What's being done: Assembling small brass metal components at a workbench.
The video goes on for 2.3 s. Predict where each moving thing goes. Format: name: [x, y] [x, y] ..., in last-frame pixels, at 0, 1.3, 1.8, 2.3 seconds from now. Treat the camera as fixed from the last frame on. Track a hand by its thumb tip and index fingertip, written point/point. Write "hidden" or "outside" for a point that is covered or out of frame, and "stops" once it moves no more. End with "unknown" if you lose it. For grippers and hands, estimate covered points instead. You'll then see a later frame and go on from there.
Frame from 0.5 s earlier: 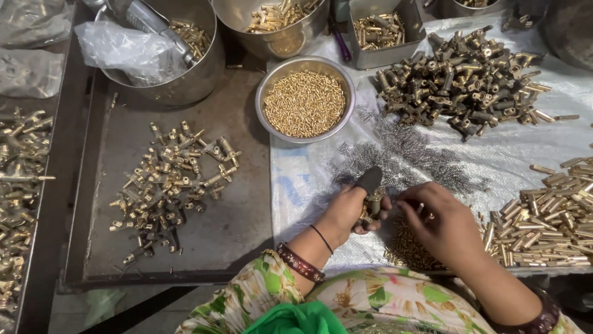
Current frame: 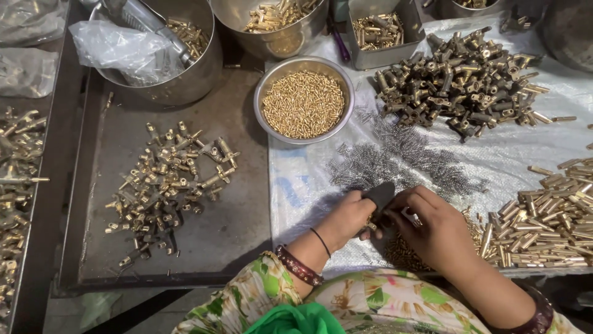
brass valve body: [370, 223] [371, 189] [378, 205] [378, 200]
left hand: [381, 196]/[388, 210] [375, 201]/[390, 183] [383, 220]/[391, 201] [386, 209]/[399, 203]
right hand: [395, 218]/[399, 206] [404, 209]/[403, 192] [399, 211]/[397, 199] [509, 167]/[515, 161]

